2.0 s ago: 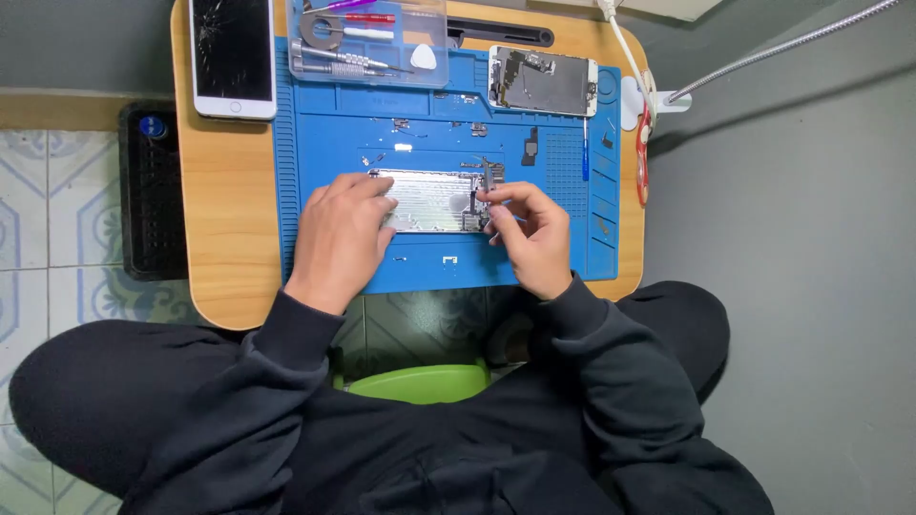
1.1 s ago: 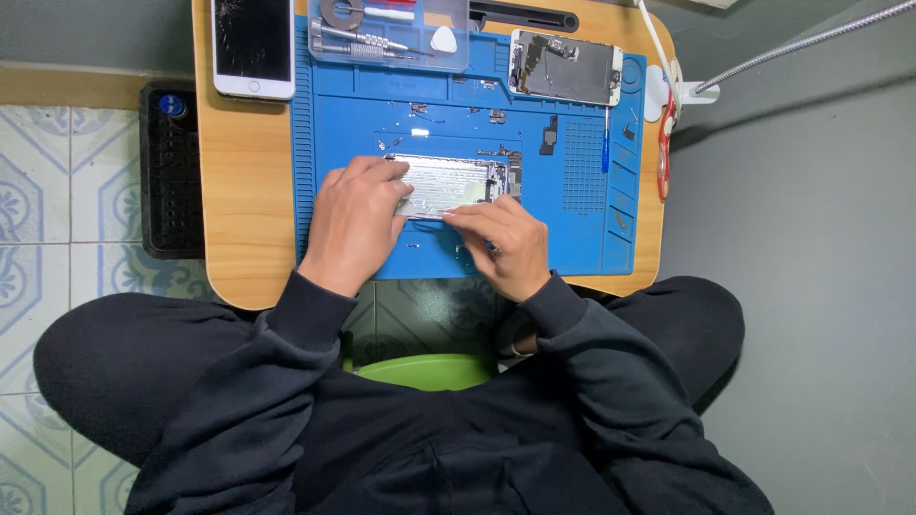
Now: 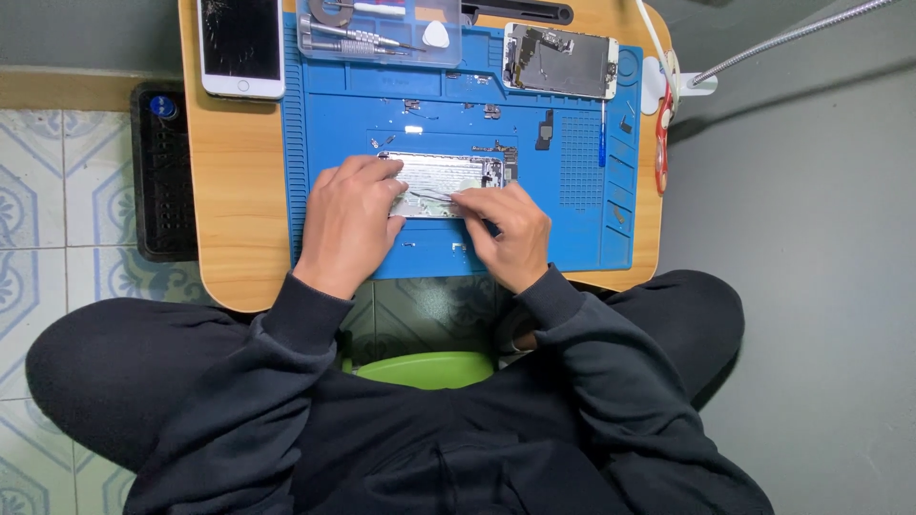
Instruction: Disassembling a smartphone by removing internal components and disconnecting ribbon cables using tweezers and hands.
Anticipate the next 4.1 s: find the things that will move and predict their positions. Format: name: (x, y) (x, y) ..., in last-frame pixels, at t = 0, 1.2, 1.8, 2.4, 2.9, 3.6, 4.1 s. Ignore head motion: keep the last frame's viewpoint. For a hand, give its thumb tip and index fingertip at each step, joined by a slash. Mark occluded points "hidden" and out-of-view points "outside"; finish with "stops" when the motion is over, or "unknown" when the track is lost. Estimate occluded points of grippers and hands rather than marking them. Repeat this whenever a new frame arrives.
curved metal tweezers: (461, 202) (528, 91) (525, 92) (526, 93) (603, 122) (589, 140) (584, 144)
left hand: (397, 217)/(401, 188) (409, 215)/(402, 186) (408, 215)/(404, 185) (411, 217)/(405, 185) (414, 214)/(413, 184) (417, 216)/(427, 189) (414, 216)/(421, 198)
right hand: (465, 204)/(451, 199) (542, 92)/(526, 87) (539, 90)/(519, 86) (536, 94)/(518, 90) (597, 121)/(602, 98) (586, 137)/(590, 125) (605, 132)/(614, 135)

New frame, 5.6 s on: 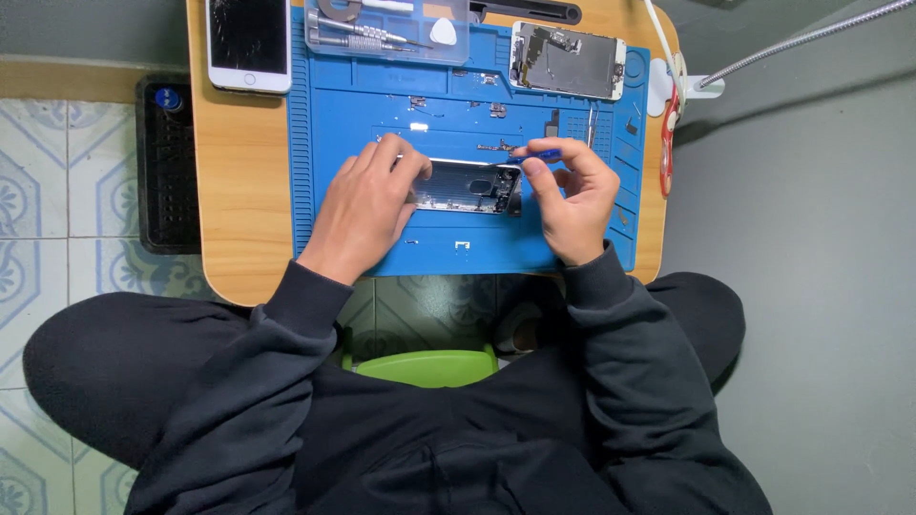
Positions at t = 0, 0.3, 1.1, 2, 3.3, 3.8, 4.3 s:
small blue screwdriver: (531, 157) (493, 175) (452, 178) (451, 178) (438, 180) stops
left hand: (402, 203)/(422, 174) (404, 203)/(431, 156) (404, 204)/(430, 158) (405, 204)/(429, 158) (405, 204)/(425, 147) stops
right hand: (524, 156)/(526, 143) (488, 173)/(518, 146) (446, 181)/(460, 170) (447, 180)/(460, 171) (437, 183)/(440, 167) (443, 174)/(445, 161) (444, 173)/(436, 159)

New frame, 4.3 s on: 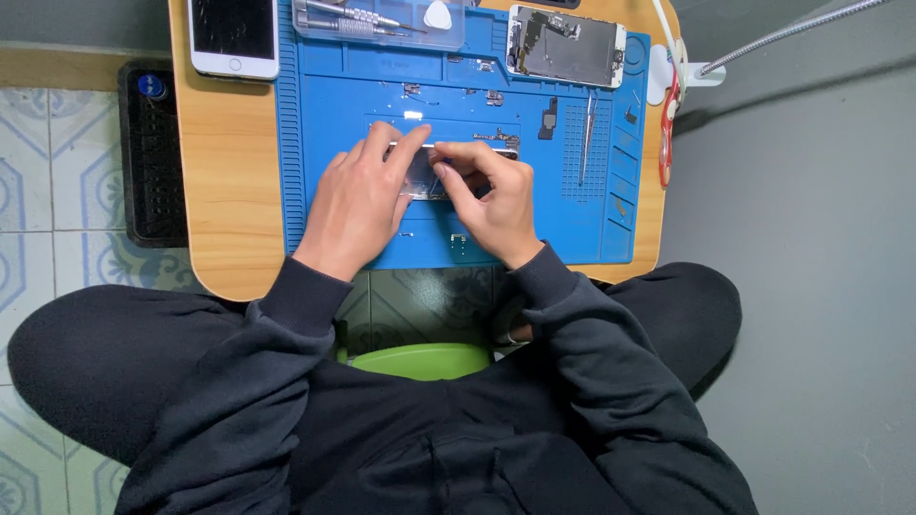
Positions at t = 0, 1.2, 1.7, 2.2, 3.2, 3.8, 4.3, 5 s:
small blue screwdriver: (437, 166) (433, 163) (431, 163) (433, 166) (462, 164) (486, 158) (551, 150) (554, 148)
left hand: (402, 195)/(422, 135) (400, 195)/(424, 137) (402, 194)/(426, 140) (398, 196)/(420, 143) (393, 197)/(414, 140) (396, 193)/(417, 129) (406, 199)/(410, 130) (405, 206)/(407, 146)
right hand: (440, 162)/(431, 147) (440, 164)/(430, 146) (434, 166)/(430, 144) (441, 166)/(436, 144) (470, 155)/(472, 130) (496, 144)/(506, 123) (575, 132)/(587, 117) (576, 129)/(587, 116)

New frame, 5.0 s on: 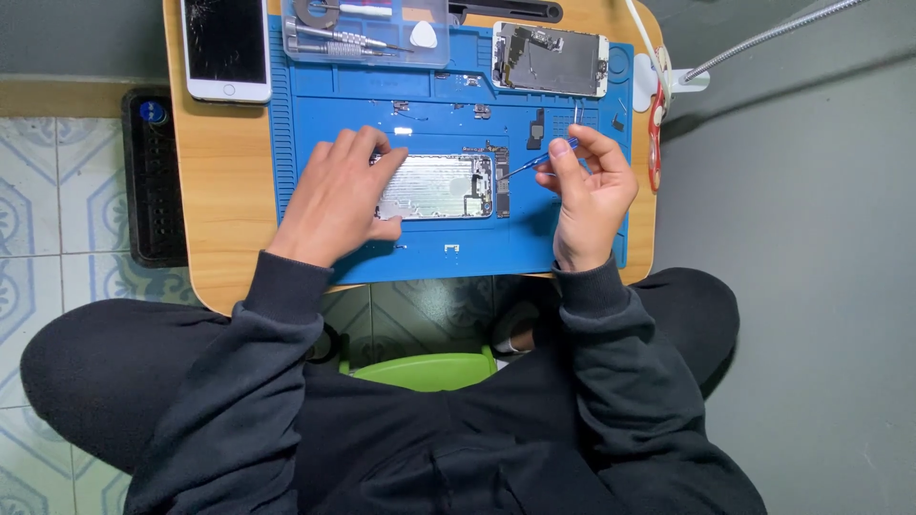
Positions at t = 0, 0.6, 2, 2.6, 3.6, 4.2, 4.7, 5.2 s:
curved metal tweezers: (577, 129) (577, 129) (577, 129) (577, 129) (565, 184) (568, 200) (561, 214) (550, 219)
small blue screwdriver: (538, 160) (507, 170) (611, 137) (599, 132) stops
left hand: (397, 221)/(398, 163) (424, 196)/(429, 168) (446, 184)/(451, 188) (449, 190)/(452, 197) (461, 193)/(467, 195) (465, 186)/(469, 188) (467, 191)/(473, 193) (468, 191)/(473, 195)
right hand: (559, 141)/(570, 127) (532, 156)/(539, 151) (615, 145)/(621, 144) (591, 135)/(594, 140) (573, 183)/(556, 163) (540, 195)/(525, 193) (514, 195)/(521, 201) (504, 206)/(504, 209)

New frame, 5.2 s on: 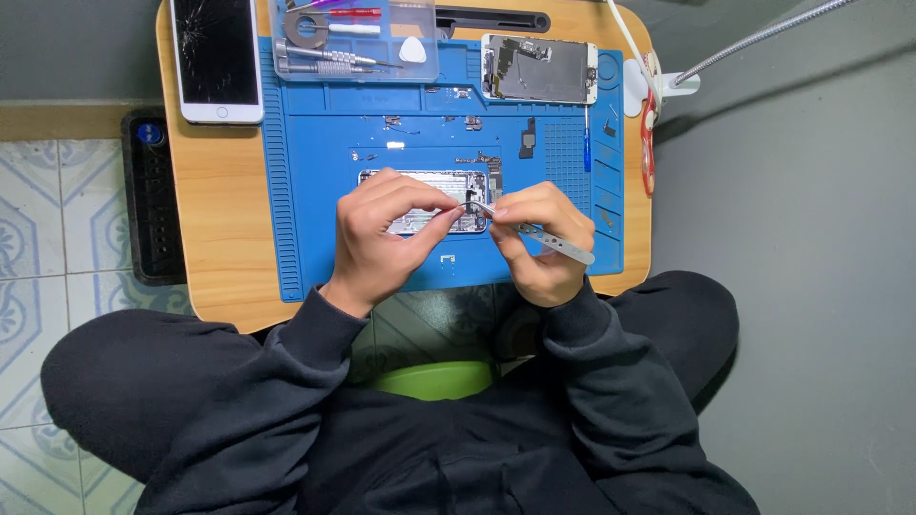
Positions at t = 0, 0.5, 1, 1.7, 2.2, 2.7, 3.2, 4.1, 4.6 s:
curved metal tweezers: (534, 232) (529, 232) (531, 231) (530, 226) (521, 228) (502, 225) (505, 110) (487, 93) (487, 91)
left hand: (456, 204)/(461, 208) (455, 204)/(460, 206) (455, 204)/(460, 204) (459, 206)/(462, 201) (459, 208)/(464, 199) (443, 200)/(449, 199) (430, 194)/(433, 174) (420, 217)/(412, 192) (422, 221)/(415, 195)
right hand: (491, 218)/(492, 221) (483, 216)/(483, 223) (486, 214)/(489, 223) (487, 211)/(493, 213) (487, 214)/(488, 213) (467, 213)/(465, 213) (469, 113)/(463, 111) (467, 98)/(462, 97) (466, 98)/(461, 95)

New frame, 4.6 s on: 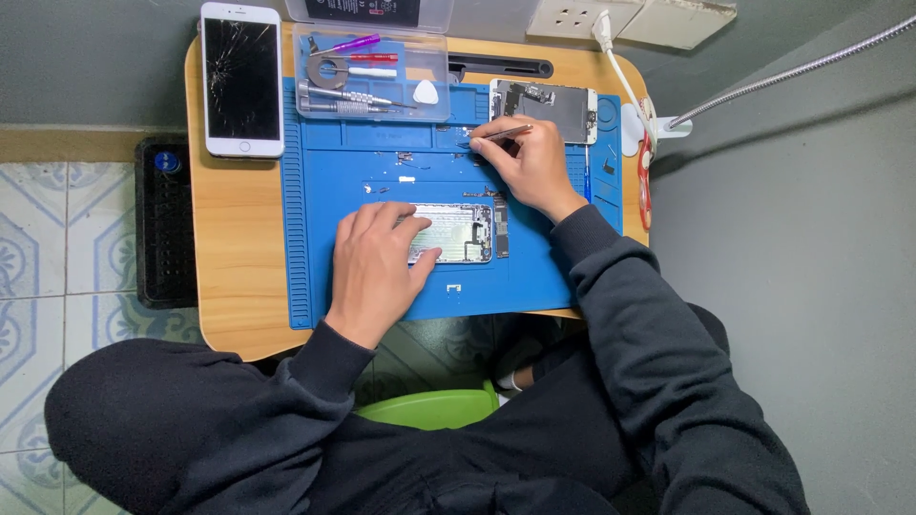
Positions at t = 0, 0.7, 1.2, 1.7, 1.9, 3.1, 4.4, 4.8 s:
curved metal tweezers: (498, 134) (578, 144) (589, 194) (579, 181) (576, 192) stops
small blue screwdriver: (587, 176) (587, 176) (587, 176) (587, 176) (601, 174) (612, 180) (449, 242) (447, 246)
left hand: (431, 252)/(425, 227) (419, 260)/(419, 222) (414, 265)/(418, 221) (412, 264)/(417, 220) (408, 264)/(416, 218) (409, 262)/(414, 200) (410, 246)/(414, 208) (409, 245)/(414, 207)
right hand: (476, 138)/(471, 135) (552, 131)/(553, 118) (591, 193)/(584, 181) (582, 190)/(582, 179) (584, 188)/(582, 180) (597, 163)/(593, 167) (450, 218)/(462, 212) (445, 219)/(455, 215)

